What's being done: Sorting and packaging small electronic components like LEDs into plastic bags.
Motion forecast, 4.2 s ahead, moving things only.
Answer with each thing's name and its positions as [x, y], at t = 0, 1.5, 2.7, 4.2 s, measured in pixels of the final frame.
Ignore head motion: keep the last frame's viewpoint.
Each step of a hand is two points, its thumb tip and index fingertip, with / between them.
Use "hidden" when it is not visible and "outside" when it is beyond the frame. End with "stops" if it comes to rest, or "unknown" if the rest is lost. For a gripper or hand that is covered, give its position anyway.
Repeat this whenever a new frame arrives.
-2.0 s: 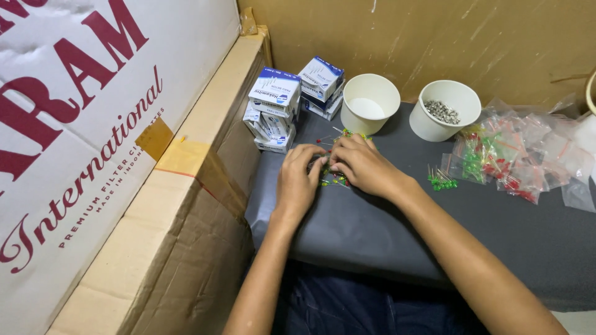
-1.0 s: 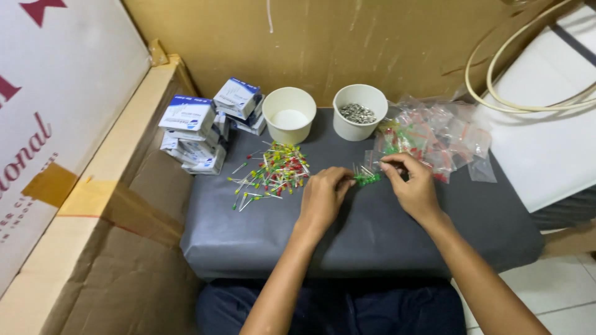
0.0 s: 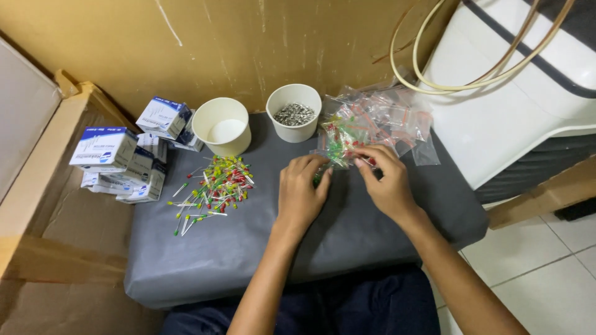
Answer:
small clear zip bag: [425, 152] [412, 163] [299, 160] [297, 154]
left hand: [330, 172]/[329, 164] [413, 179]/[414, 171] [303, 167]/[302, 147] [296, 156]/[298, 141]
right hand: [357, 159]/[353, 152] [427, 168]/[424, 155] [305, 160]/[301, 161] [316, 162]/[312, 152]

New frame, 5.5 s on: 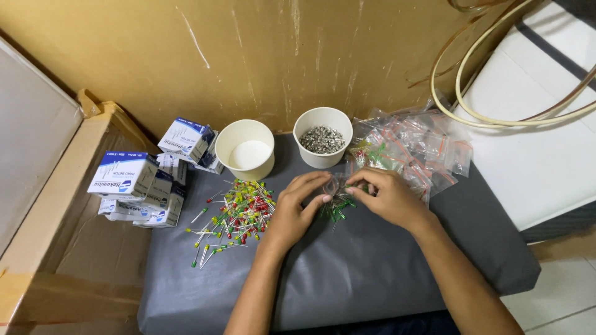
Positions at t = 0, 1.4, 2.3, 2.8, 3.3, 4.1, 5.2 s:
small clear zip bag: [331, 186] [306, 167] [318, 178] [324, 182] [321, 181] [331, 188] [322, 180]
left hand: [330, 197]/[332, 178] [302, 174]/[306, 157] [318, 184]/[319, 169] [322, 189]/[325, 174] [321, 187]/[324, 172] [331, 195]/[333, 179] [320, 186]/[324, 170]
right hand: [352, 190]/[348, 185] [338, 198]/[327, 186] [352, 205]/[348, 195] [344, 200]/[343, 198] [347, 199]/[345, 198] [349, 182]/[344, 177] [348, 189]/[347, 190]

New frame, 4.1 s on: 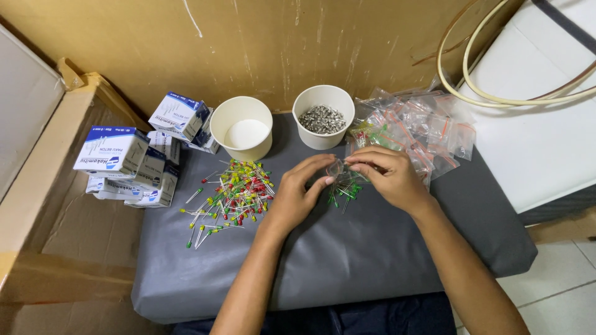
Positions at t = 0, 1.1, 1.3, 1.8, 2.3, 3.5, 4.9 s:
small clear zip bag: [333, 170] [325, 162] [331, 170] [330, 167] [320, 159] [328, 165] [310, 158]
left hand: [333, 178]/[336, 161] [323, 168]/[327, 152] [333, 177]/[335, 160] [330, 175]/[332, 157] [317, 164]/[322, 150] [327, 173]/[328, 156] [300, 156]/[310, 141]
right hand: [352, 164]/[348, 160] [351, 172]/[349, 173] [354, 164]/[352, 165] [354, 165]/[349, 158] [348, 179]/[341, 173] [349, 170]/[350, 167] [357, 184]/[354, 182]

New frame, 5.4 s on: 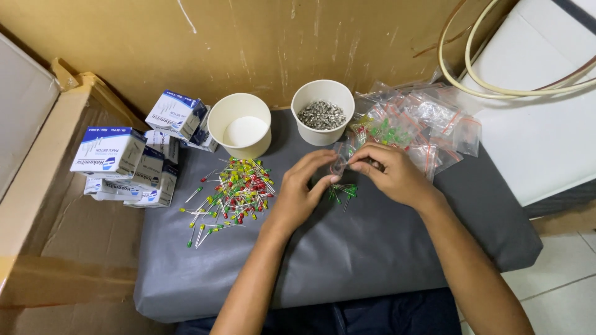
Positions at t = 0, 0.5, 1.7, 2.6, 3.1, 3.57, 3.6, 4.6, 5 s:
small clear zip bag: [336, 167] [338, 169] [318, 153] [329, 161] [323, 157] [323, 157] [323, 157] [336, 171] [337, 169]
green LED: hidden hidden hidden hidden [342, 189] [342, 187] [342, 187] [353, 156] [346, 161]
left hand: [339, 177]/[338, 156] [340, 177]/[339, 157] [318, 161]/[319, 143] [330, 168]/[330, 151] [320, 164]/[324, 147] [320, 164]/[324, 148] [320, 164]/[324, 149] [339, 180]/[337, 159] [337, 178]/[336, 159]
right hand: [351, 163]/[349, 163] [353, 160]/[351, 154] [347, 177]/[349, 175] [357, 156]/[350, 146] [349, 191]/[346, 187] [349, 184]/[348, 184] [349, 183]/[348, 183] [357, 157]/[359, 156] [352, 162]/[355, 154]

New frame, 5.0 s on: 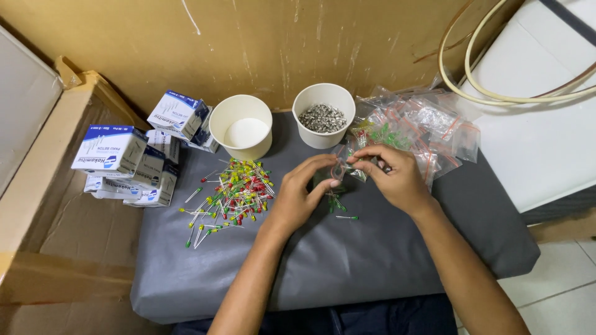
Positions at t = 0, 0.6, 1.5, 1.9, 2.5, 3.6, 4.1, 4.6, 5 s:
small clear zip bag: [337, 171] [326, 160] [334, 168] [335, 168] [324, 160] [337, 170] [331, 162] [323, 157] [316, 155]
green LED: hidden hidden hidden hidden [342, 191] [352, 158] [345, 158] hidden hidden
left hand: [337, 180]/[337, 161] [323, 166]/[327, 152] [335, 178]/[334, 160] [335, 177]/[334, 160] [323, 166]/[323, 151] [337, 177]/[340, 162] [326, 169]/[331, 154] [321, 165]/[324, 149] [313, 159]/[316, 143]
right hand: [352, 165]/[355, 157] [348, 192]/[344, 189] [354, 160]/[352, 158] [353, 161]/[348, 156] [349, 193]/[344, 185] [359, 156]/[358, 155] [354, 163]/[351, 154] [343, 189]/[338, 180] [336, 210]/[333, 195]

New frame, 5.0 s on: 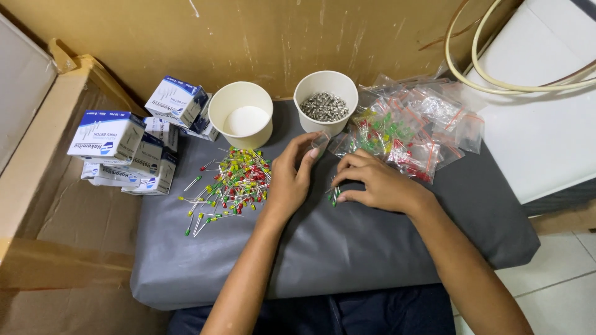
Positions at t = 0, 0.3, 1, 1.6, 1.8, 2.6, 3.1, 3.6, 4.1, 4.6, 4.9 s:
small clear zip bag: [318, 144] [319, 145] [332, 154] [337, 157] [322, 151] [316, 148] [319, 149] [319, 149] [320, 149] [330, 155] [335, 158]
green LED: hidden hidden hidden hidden hidden [337, 185] [339, 183] [339, 182] [338, 179] [353, 146] [346, 152]
left hand: [315, 149]/[318, 133] [315, 150]/[319, 134] [331, 161]/[333, 145] [334, 163]/[337, 149] [320, 151]/[324, 138] [315, 150]/[317, 134] [317, 152]/[319, 138] [318, 152]/[320, 139] [319, 153]/[321, 138] [331, 160]/[333, 145] [336, 164]/[338, 149]
right hand: [337, 201]/[334, 186] [340, 188]/[338, 182] [355, 156]/[355, 146] [351, 152]/[348, 141] [347, 169]/[341, 154] [344, 183]/[342, 180] [345, 178]/[342, 176] [347, 177]/[342, 176] [346, 172]/[341, 171] [363, 144]/[367, 137] [359, 149]/[359, 142]

